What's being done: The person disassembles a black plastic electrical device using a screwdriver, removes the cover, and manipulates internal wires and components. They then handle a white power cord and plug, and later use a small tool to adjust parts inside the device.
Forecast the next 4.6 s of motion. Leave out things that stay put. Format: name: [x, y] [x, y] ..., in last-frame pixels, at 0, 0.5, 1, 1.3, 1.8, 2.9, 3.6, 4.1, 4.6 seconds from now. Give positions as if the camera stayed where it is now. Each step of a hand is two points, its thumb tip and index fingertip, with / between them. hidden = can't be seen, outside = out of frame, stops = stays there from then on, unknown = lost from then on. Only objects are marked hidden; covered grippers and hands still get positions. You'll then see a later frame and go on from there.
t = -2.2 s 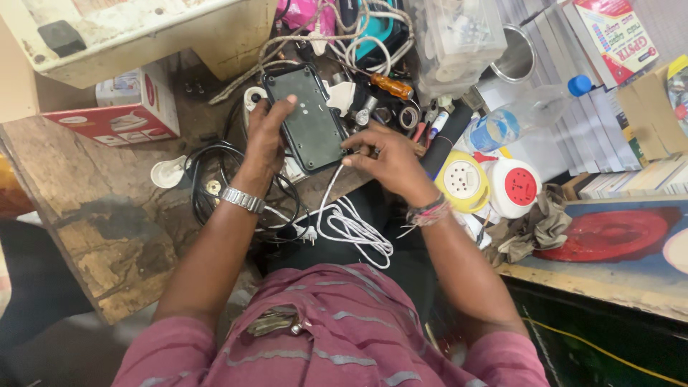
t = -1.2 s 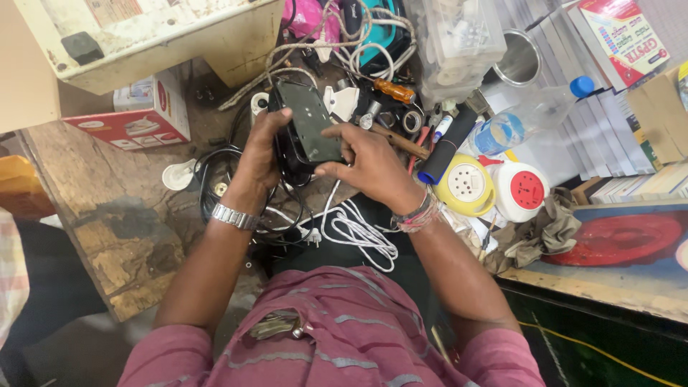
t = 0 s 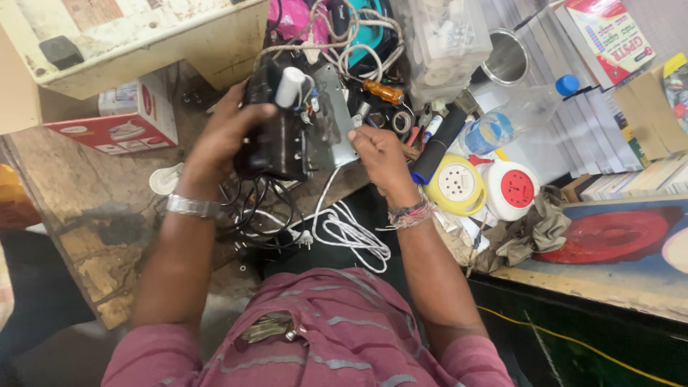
black plastic casing: [273, 124] [213, 146] [148, 228] [152, 224] [130, 236] stops
grey metal base plate: [332, 118] [358, 114] [359, 125] [352, 126] [329, 128] [318, 127] stops
white cylindrical capacitor: [289, 87] [336, 78] [330, 90] [325, 88] [329, 101] [318, 100] [315, 97] stops
left hand: [269, 111]/[260, 82] [186, 147]/[202, 118] [123, 236]/[122, 202] [128, 227]/[129, 207] [299, 173]/[288, 123] [283, 162]/[285, 124] [284, 163]/[287, 136] stops
right hand: [350, 131]/[350, 149] [389, 132]/[391, 145] [389, 145]/[371, 149] [381, 147]/[367, 152] [357, 132]/[366, 145] [305, 151]/[301, 156] [301, 157]/[295, 157] stops

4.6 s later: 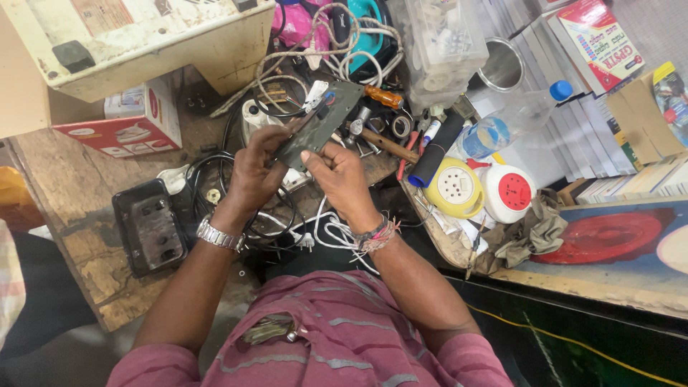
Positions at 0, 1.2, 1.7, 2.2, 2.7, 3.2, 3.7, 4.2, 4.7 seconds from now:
grey metal base plate: [320, 125] [341, 148] [335, 149] [330, 152] [328, 152] [317, 154] [322, 150] stops
white cylindrical capacitor: [315, 95] [280, 111] [271, 100] [290, 100] [288, 101] [294, 102] [292, 107] [287, 106] [286, 108]
left hand: [287, 159]/[288, 135] [273, 109]/[278, 100] [271, 104]/[260, 93] [290, 115]/[280, 94] [288, 115]/[279, 92] [295, 112]/[284, 97] [294, 114]/[281, 99] [289, 110]/[280, 95] [289, 113]/[280, 96]
right hand: [306, 156]/[299, 152] [365, 177]/[354, 181] [357, 176]/[348, 178] [351, 177]/[344, 181] [348, 180]/[340, 181] [340, 184]/[334, 189] [348, 159]/[359, 173] [345, 173]/[350, 184] [371, 169]/[371, 166]

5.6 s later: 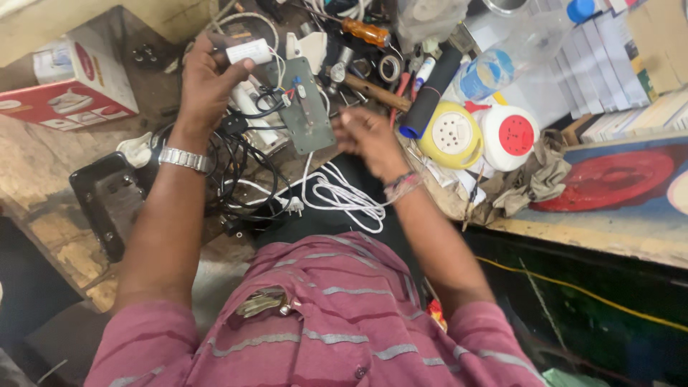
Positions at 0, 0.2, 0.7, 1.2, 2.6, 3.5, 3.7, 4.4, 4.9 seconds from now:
grey metal base plate: [304, 105] [304, 109] [314, 104] [325, 99] [316, 97] stops
white cylindrical capacitor: [248, 53] [253, 55] [294, 63] [288, 49] stops
black connector with black cord: [234, 124] [234, 124] [234, 124] [234, 124] [257, 166] [244, 154] [256, 165] [266, 155] [270, 158]
short white wire piece: hidden hidden hidden hidden hidden hidden hidden [361, 137] [381, 316]
left hand: [253, 62]/[238, 42] [260, 62]/[242, 42] [292, 75]/[285, 45] [194, 130]/[173, 105] [263, 162]/[252, 152] [249, 165]/[236, 149] [257, 175]/[248, 157] [271, 167]/[261, 148] [275, 169]/[265, 151]
right hand: [346, 119]/[340, 115] [322, 136]/[315, 125] [324, 121]/[320, 109] [345, 135]/[357, 107] [313, 169]/[310, 158] [376, 76]/[377, 69] [381, 48]/[382, 32] [369, 131]/[365, 127] [383, 343]/[409, 324]

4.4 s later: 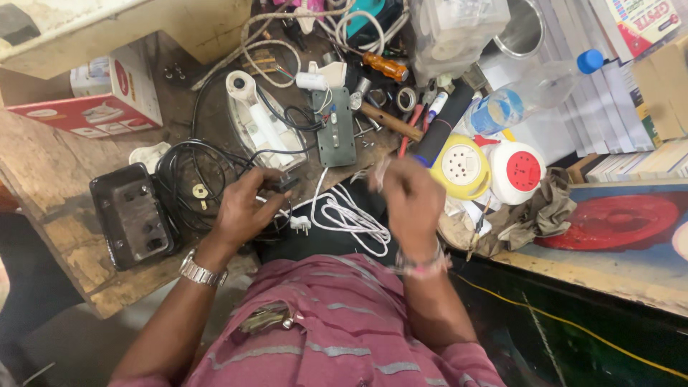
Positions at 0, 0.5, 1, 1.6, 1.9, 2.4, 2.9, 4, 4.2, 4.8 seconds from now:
black connector with black cord: [283, 183] [287, 186] [283, 179] [284, 179] [283, 179] [283, 180] [275, 209] [262, 197] [257, 197] [263, 195]
short white wire piece: [378, 174] [396, 372] [420, 348] [405, 381] [405, 374] [393, 326] [326, 182] hidden hidden hidden
left hand: [287, 194]/[278, 176] [291, 197]/[282, 179] [286, 188]/[276, 173] [285, 189]/[278, 171] [284, 189]/[277, 171] [287, 193]/[279, 175] [294, 220]/[290, 201] [285, 199]/[281, 187] [281, 200]/[278, 188] [277, 200]/[273, 181]
right hand: [386, 169]/[383, 166] outside/[425, 384] outside outside outside [435, 366]/[409, 364] [338, 180]/[327, 180] outside outside outside

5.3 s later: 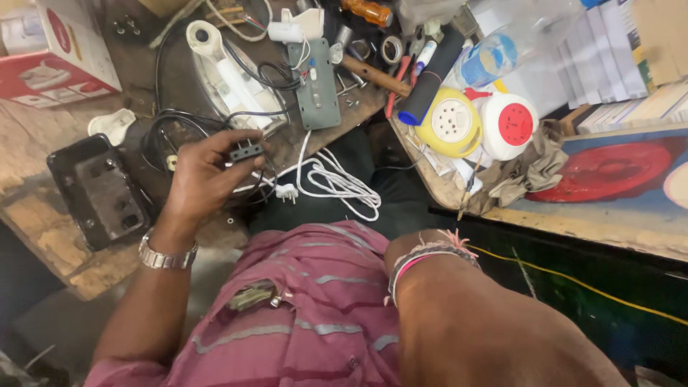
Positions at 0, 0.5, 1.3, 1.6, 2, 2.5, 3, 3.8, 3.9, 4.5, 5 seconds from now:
black connector with black cord: [246, 152] [246, 144] [237, 105] [244, 118] [245, 130] [249, 138] [237, 122] [250, 127] [250, 127] [259, 143] [260, 139]
short white wire piece: hidden hidden [287, 99] [286, 106] [284, 107] [279, 119] [331, 85] [309, 102] [317, 99] [326, 90] [320, 88]
left hand: [259, 161]/[259, 135] [259, 154]/[259, 129] [266, 97]/[261, 87] [265, 102]/[265, 90] [260, 95]/[270, 93] [267, 103]/[270, 106] [266, 102]/[264, 95] [281, 114]/[279, 106] [280, 115]/[278, 109] [276, 105]/[287, 113] [273, 104]/[281, 113]
right hand: [610, 351]/[548, 347] [479, 245]/[465, 267] [304, 114]/[305, 106] [300, 116]/[299, 109] [295, 121]/[289, 115] [288, 128]/[278, 126] [324, 95]/[316, 90] [311, 101]/[309, 96] [318, 96]/[313, 91] [331, 87]/[324, 80] [319, 92]/[312, 85]

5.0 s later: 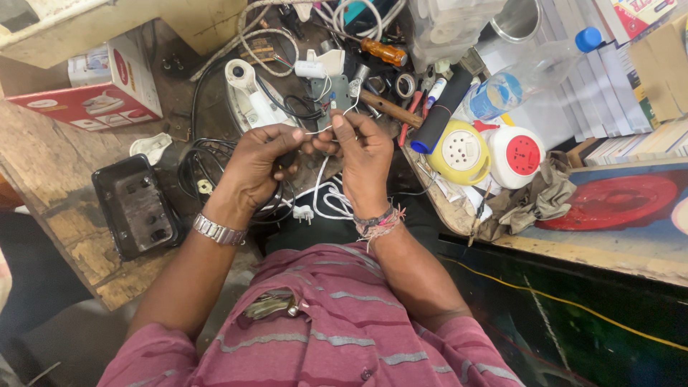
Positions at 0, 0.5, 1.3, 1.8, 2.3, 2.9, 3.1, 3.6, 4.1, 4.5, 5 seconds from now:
black connector with black cord: [284, 161] [280, 154] [287, 134] [289, 136] [283, 131] stops
short white wire piece: [339, 118] [337, 114] [298, 127] [287, 124] [286, 120] [289, 122] [290, 123] [286, 125] [283, 124] [292, 131] [295, 123]
left hand: [297, 132]/[303, 140] [299, 136]/[296, 136] [302, 147]/[297, 121] [305, 150]/[300, 124] [301, 143]/[293, 121] [301, 143]/[291, 121] [301, 142]/[292, 121] [303, 148]/[292, 123] [300, 147]/[291, 121] [297, 147]/[291, 123] [299, 141]/[288, 117]
right hand: [337, 122]/[331, 116] [338, 117]/[340, 104] [319, 133]/[302, 124] [301, 119]/[293, 110] [304, 116]/[296, 108] [314, 126]/[302, 116] [314, 128]/[302, 118] [301, 134]/[294, 115] [299, 133]/[300, 125] [294, 136]/[299, 127] [310, 135]/[307, 115]

